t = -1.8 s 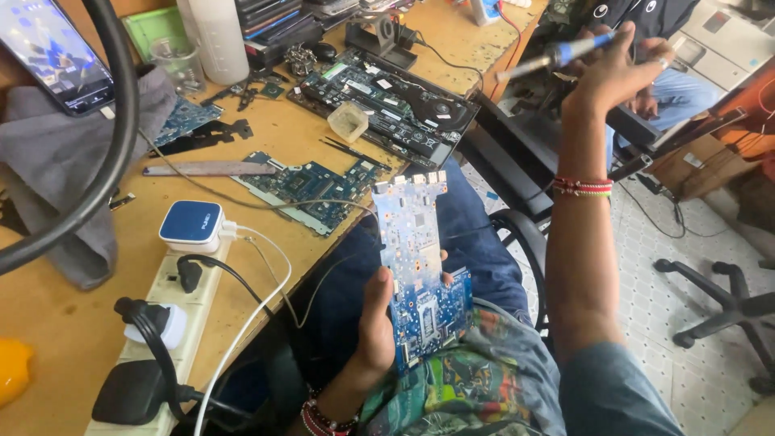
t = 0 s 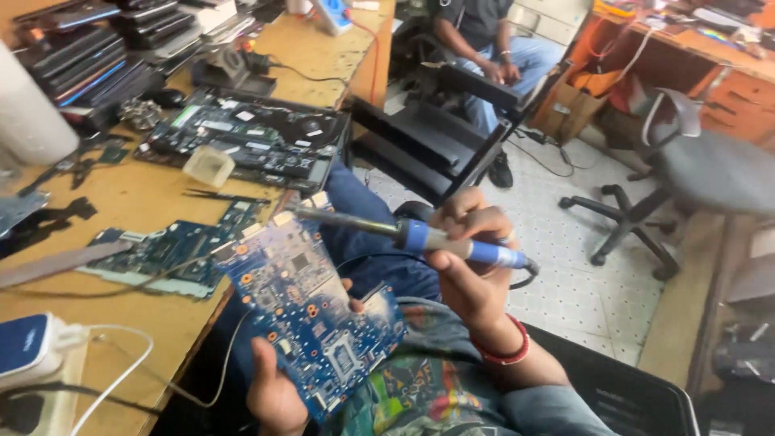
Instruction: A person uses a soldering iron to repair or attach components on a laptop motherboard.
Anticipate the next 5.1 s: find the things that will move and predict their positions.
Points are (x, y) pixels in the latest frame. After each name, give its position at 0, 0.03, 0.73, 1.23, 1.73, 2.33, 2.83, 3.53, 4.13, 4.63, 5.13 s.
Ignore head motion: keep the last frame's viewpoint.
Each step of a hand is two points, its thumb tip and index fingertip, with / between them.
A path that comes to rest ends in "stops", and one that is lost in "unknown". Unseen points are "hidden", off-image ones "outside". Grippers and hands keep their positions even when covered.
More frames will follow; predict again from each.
blue laptop motherboard: (311, 309) (311, 309) (336, 288) (370, 283) (377, 284) stops
blue-handled soldering iron: (418, 236) (418, 235) (451, 232) (482, 284) (484, 291) (482, 293) (485, 287) (481, 285) (481, 286) (509, 281) (484, 289)
left hand: (254, 338)/(307, 286) (249, 342)/(307, 286) (293, 307)/(365, 262) (321, 305)/(396, 274) (324, 313)/(402, 285) (325, 319)/(400, 286) (327, 320)/(399, 279) (324, 317)/(404, 281) (324, 315)/(397, 287) (322, 312)/(400, 276) (321, 314)/(401, 282)
right hand: (437, 258)/(459, 241) (428, 260)/(448, 245) (461, 262)/(494, 249) (503, 307)/(520, 285) (501, 314)/(524, 291) (503, 316)/(523, 292) (507, 309)/(525, 289) (499, 307)/(522, 286) (499, 313)/(523, 292) (524, 301)/(554, 286) (502, 313)/(527, 297)

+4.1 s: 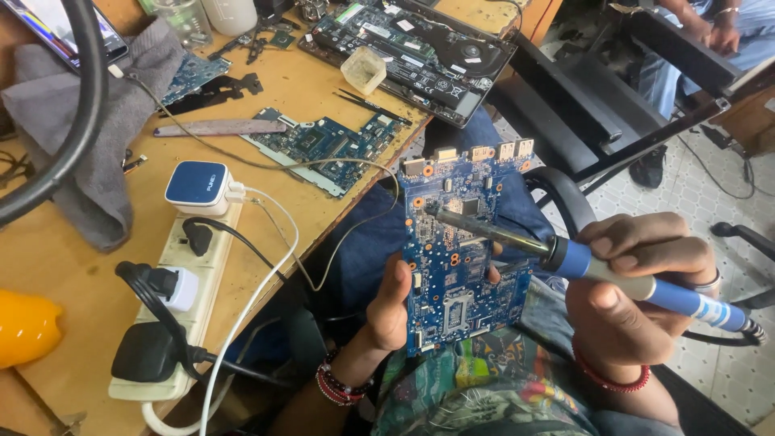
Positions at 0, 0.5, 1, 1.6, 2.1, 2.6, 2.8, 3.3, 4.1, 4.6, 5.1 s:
blue-handled soldering iron: (580, 262) (615, 260) (582, 265) (580, 265) (569, 260) (587, 263) (579, 262) (576, 263) (574, 260) (562, 263) (571, 255)
left hand: (406, 264)/(479, 250) (401, 262)/(480, 241) (400, 263)/(481, 247) (404, 267)/(477, 245) (394, 258)/(484, 247) (392, 257)/(480, 241) (391, 257)/(475, 239) (394, 260)/(474, 239) (398, 263)/(471, 244) (400, 262)/(472, 247) (407, 255)/(448, 262)
right hand: (600, 292)/(630, 274) (633, 284)/(671, 273) (602, 293)/(635, 281) (598, 294)/(632, 281) (583, 287)/(617, 279) (599, 292)/(637, 284) (594, 294)/(629, 284) (593, 292)/(627, 282) (587, 289)/(624, 277) (578, 292)/(616, 288) (589, 287)/(623, 279)

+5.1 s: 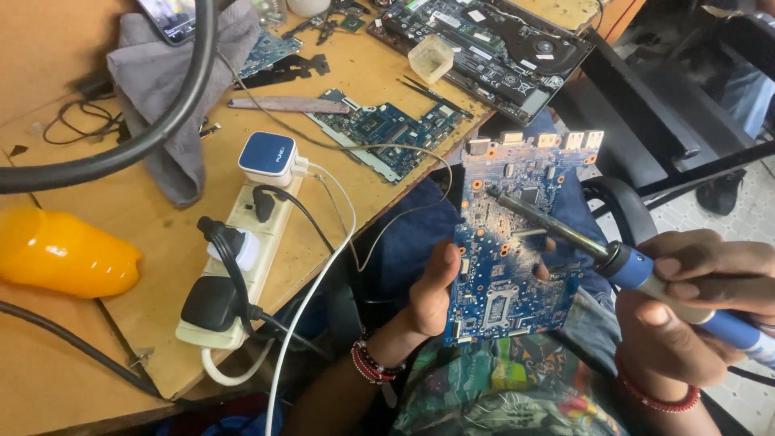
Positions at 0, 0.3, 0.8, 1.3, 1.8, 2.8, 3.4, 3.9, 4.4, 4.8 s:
blue laptop motherboard: (515, 239) (515, 236) (516, 234) (511, 235) (508, 235) (512, 241) (511, 242) (516, 246) (517, 241) (531, 226)
blue-handled soldering iron: (633, 270) (633, 268) (636, 266) (640, 274) (642, 269) (639, 278) (636, 278) (656, 266) (684, 254) (704, 256)
left hand: (456, 248)/(497, 261) (458, 248)/(528, 240) (455, 243)/(500, 252) (441, 241)/(530, 241) (442, 245)/(526, 236) (442, 247)/(535, 248) (444, 248)/(530, 243) (458, 254)/(529, 246) (482, 263)/(529, 239) (495, 274)/(531, 221)
right hand: (651, 306)/(691, 303) (648, 300)/(688, 298) (644, 295)/(689, 296) (659, 308)/(705, 304) (656, 303)/(702, 296) (652, 312)/(695, 311) (654, 308)/(691, 308) (682, 300)/(715, 285) (734, 288)/(741, 274) (755, 281)/(763, 269)

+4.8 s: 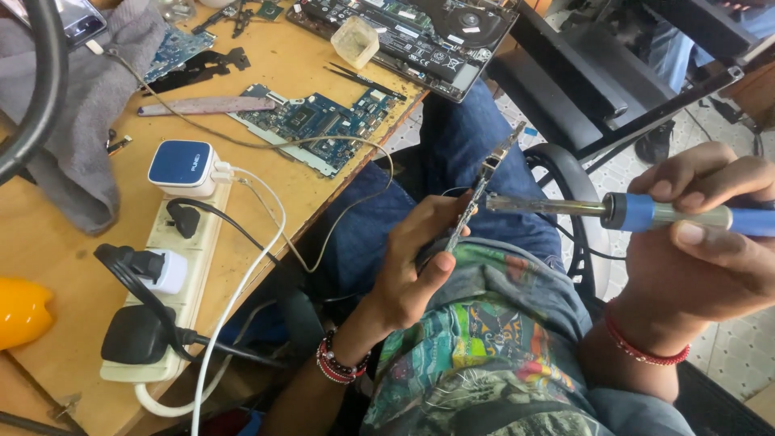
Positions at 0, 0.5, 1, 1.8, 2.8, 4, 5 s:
blue laptop motherboard: (472, 206) (460, 219) (465, 225) stops
blue-handled soldering iron: (638, 213) (670, 222) (619, 223) (607, 235) (589, 235) (602, 231) (601, 222)
left hand: (441, 260)/(475, 201) (412, 247)/(470, 217) (410, 250)/(473, 225) (402, 248)/(472, 230) (392, 238)/(476, 221) (405, 240)/(473, 230) (399, 241)/(473, 223)
right hand: (685, 231)/(690, 219) (719, 246)/(731, 230) (652, 255)/(676, 229) (637, 269)/(669, 248) (611, 268)/(639, 259) (637, 266)/(653, 249) (635, 254)/(655, 235)

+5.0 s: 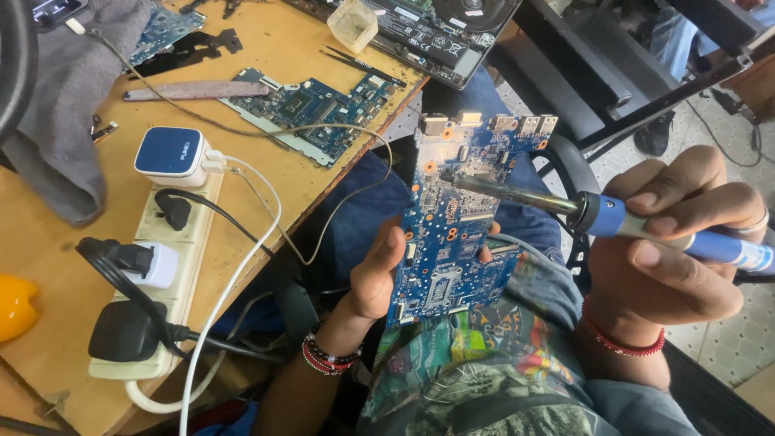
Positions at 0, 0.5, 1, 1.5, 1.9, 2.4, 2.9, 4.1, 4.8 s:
blue-handled soldering iron: (612, 218) (612, 230) stops
right hand: (646, 252)/(668, 233) (649, 259)/(671, 249) (643, 268)/(675, 258) (633, 269)/(665, 260) (642, 270)/(673, 261) (633, 270)/(664, 261) (636, 272)/(669, 259) (637, 264)/(666, 254) (641, 265)/(668, 254)

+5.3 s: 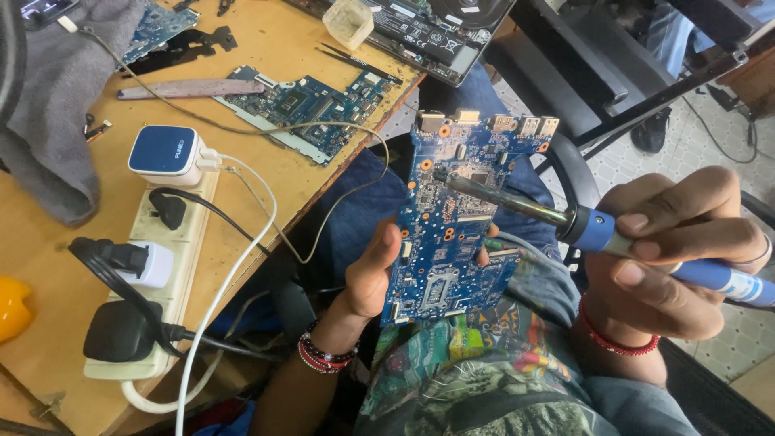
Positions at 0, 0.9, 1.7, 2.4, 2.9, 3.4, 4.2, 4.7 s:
blue laptop motherboard: (461, 219) (466, 221) (455, 212) (452, 211) stops
blue-handled soldering iron: (601, 231) (603, 228) (611, 223) (605, 217) (604, 217) (601, 216) (583, 230) (585, 220)
left hand: (396, 231)/(474, 219) (405, 232)/(478, 220) (391, 222)/(477, 216) (387, 220)/(478, 215) (387, 218)/(476, 214) (385, 219)/(474, 211) stops
right hand: (627, 269)/(654, 265) (628, 264)/(647, 261) (647, 264)/(658, 242) (640, 260)/(652, 235) (639, 258)/(654, 235) (632, 256)/(649, 235) (609, 261)/(637, 248) (620, 243)/(643, 227)

